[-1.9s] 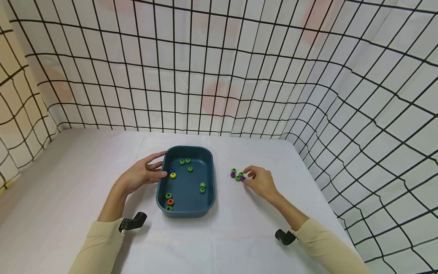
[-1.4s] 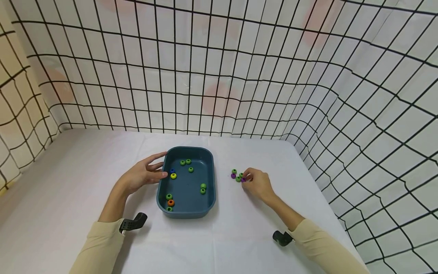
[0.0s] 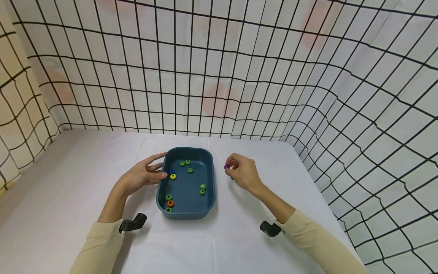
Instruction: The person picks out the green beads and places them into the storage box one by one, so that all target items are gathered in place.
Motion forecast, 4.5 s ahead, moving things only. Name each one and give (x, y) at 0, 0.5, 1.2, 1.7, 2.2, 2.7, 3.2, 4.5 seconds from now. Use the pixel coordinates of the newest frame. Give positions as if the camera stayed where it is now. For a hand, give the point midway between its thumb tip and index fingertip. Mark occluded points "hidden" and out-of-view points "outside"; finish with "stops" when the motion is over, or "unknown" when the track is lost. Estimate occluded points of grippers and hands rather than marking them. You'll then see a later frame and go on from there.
purple bead: (227, 167) (216, 167) (209, 174) (210, 175) (173, 168) stops
right hand: (229, 168) (218, 168) (211, 174) (211, 175) (211, 174) (225, 169) (237, 172) (241, 181)

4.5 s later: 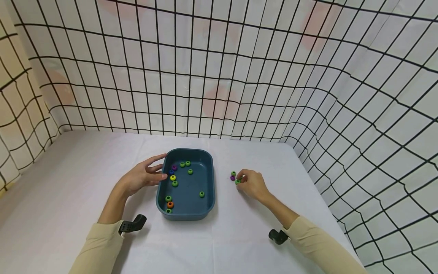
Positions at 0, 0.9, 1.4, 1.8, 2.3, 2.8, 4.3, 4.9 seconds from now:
green bead: (237, 182) (233, 176) (221, 171) (212, 172) (208, 175) (207, 176) (169, 191) (169, 191)
right hand: (241, 182) (236, 176) (225, 171) (215, 172) (211, 176) (211, 177) (233, 166) (242, 171)

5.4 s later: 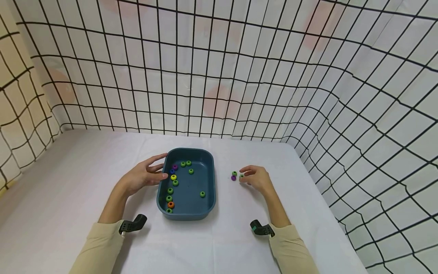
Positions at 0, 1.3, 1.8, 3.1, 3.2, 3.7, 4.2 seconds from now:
green bead: (242, 177) (239, 174) (229, 171) (210, 175) (209, 175) (173, 198) (173, 198)
right hand: (244, 176) (242, 175) (231, 170) (212, 175) (212, 175) (218, 170) (233, 165)

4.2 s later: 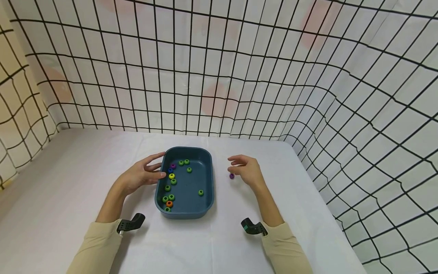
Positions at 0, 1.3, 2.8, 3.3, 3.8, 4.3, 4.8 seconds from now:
purple bead: (231, 176) (232, 176) (228, 172) (219, 168) (211, 173) (208, 175) (179, 191)
right hand: (231, 163) (235, 175) (230, 173) (221, 168) (213, 172) (211, 174) (211, 175)

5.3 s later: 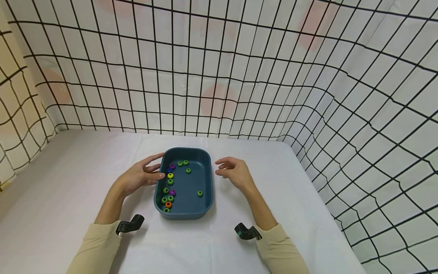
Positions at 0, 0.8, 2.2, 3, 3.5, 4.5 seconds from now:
green bead: hidden (231, 172) (232, 174) (225, 171) (213, 170) (199, 189)
right hand: (219, 167) (234, 167) (234, 174) (228, 170) (214, 170) (208, 175)

